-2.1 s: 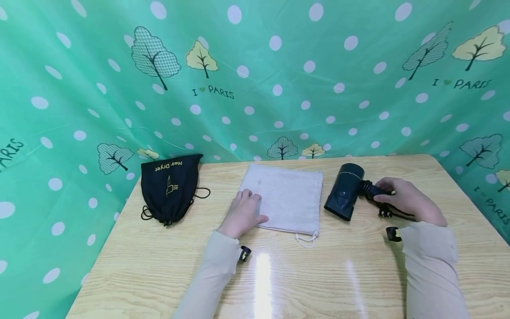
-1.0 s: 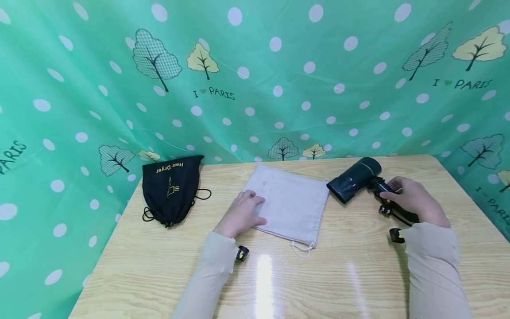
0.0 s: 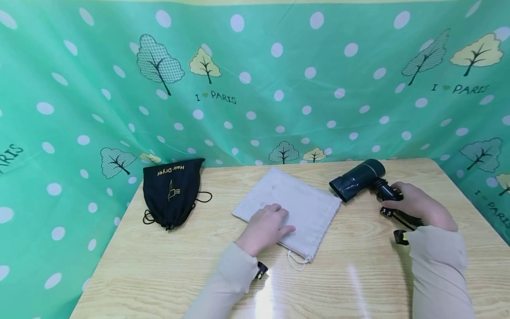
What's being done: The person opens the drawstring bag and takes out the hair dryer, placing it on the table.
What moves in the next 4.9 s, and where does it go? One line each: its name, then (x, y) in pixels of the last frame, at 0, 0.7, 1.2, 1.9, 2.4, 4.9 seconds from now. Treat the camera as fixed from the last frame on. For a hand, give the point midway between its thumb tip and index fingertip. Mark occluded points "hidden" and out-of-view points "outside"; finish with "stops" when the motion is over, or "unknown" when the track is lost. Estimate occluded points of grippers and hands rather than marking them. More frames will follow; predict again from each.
light gray drawstring bag: (290, 208) (290, 208) (301, 211) (302, 210) (309, 209) (326, 199)
left hand: (288, 223) (288, 234) (295, 233) (310, 258) (307, 258) (307, 232)

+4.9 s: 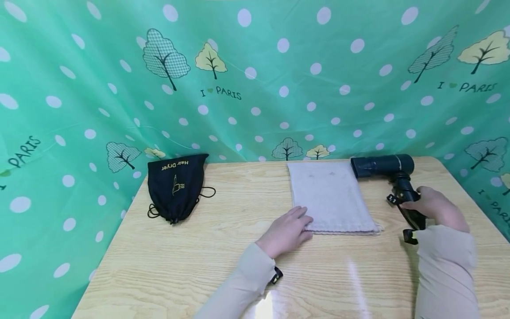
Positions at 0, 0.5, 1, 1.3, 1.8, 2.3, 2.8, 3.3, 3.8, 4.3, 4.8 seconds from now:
left hand: (310, 228) (308, 224) (308, 216) (295, 210) (273, 206) (248, 202) (225, 195) (199, 188) (180, 184) (177, 187) (178, 188)

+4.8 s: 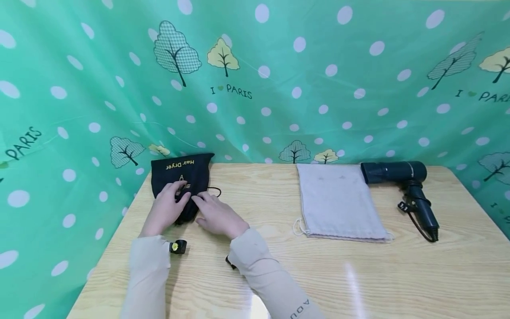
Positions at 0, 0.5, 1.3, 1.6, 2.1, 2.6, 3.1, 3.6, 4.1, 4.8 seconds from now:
black drawstring bag with yellow Hair Dryer print: (181, 184) (184, 184) (195, 187) (196, 187) (198, 188) (208, 187) (217, 186) (223, 187) stops
left hand: (182, 187) (188, 189) (186, 188) (184, 187) (195, 191) (203, 190) (212, 189) (219, 190) (215, 199) (218, 218)
right hand: (189, 208) (193, 209) (199, 201) (195, 206) (200, 209) (209, 210) (217, 211) (223, 211) stops

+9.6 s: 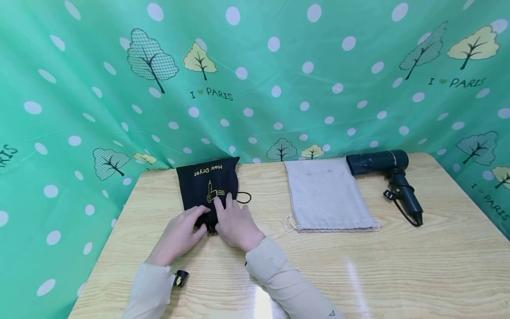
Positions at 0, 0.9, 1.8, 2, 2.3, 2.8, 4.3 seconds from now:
left hand: (203, 219) (203, 218) (199, 219) (199, 219) (196, 219) (194, 219) (179, 216)
right hand: (213, 211) (215, 208) (216, 208) (218, 208) (222, 204) (223, 209) (228, 207)

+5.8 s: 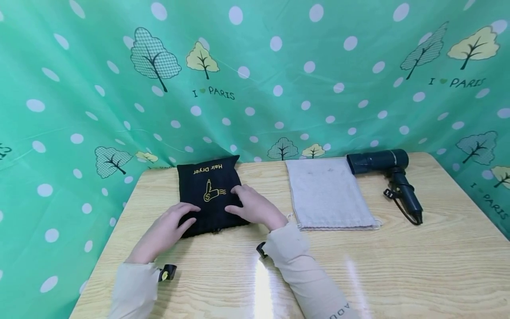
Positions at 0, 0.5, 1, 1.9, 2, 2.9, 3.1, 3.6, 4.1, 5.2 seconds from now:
black drawstring bag with yellow Hair Dryer print: (210, 193) (210, 193) (208, 194) (201, 200) (199, 203) (200, 207) stops
left hand: (194, 216) (196, 224) (203, 228) (213, 232) (209, 228) (166, 203) (165, 204) (165, 206) (162, 204) (154, 204)
right hand: (224, 201) (216, 208) (217, 205) (219, 203) (220, 203) (220, 204) (220, 204) (224, 197) (232, 199) (236, 204)

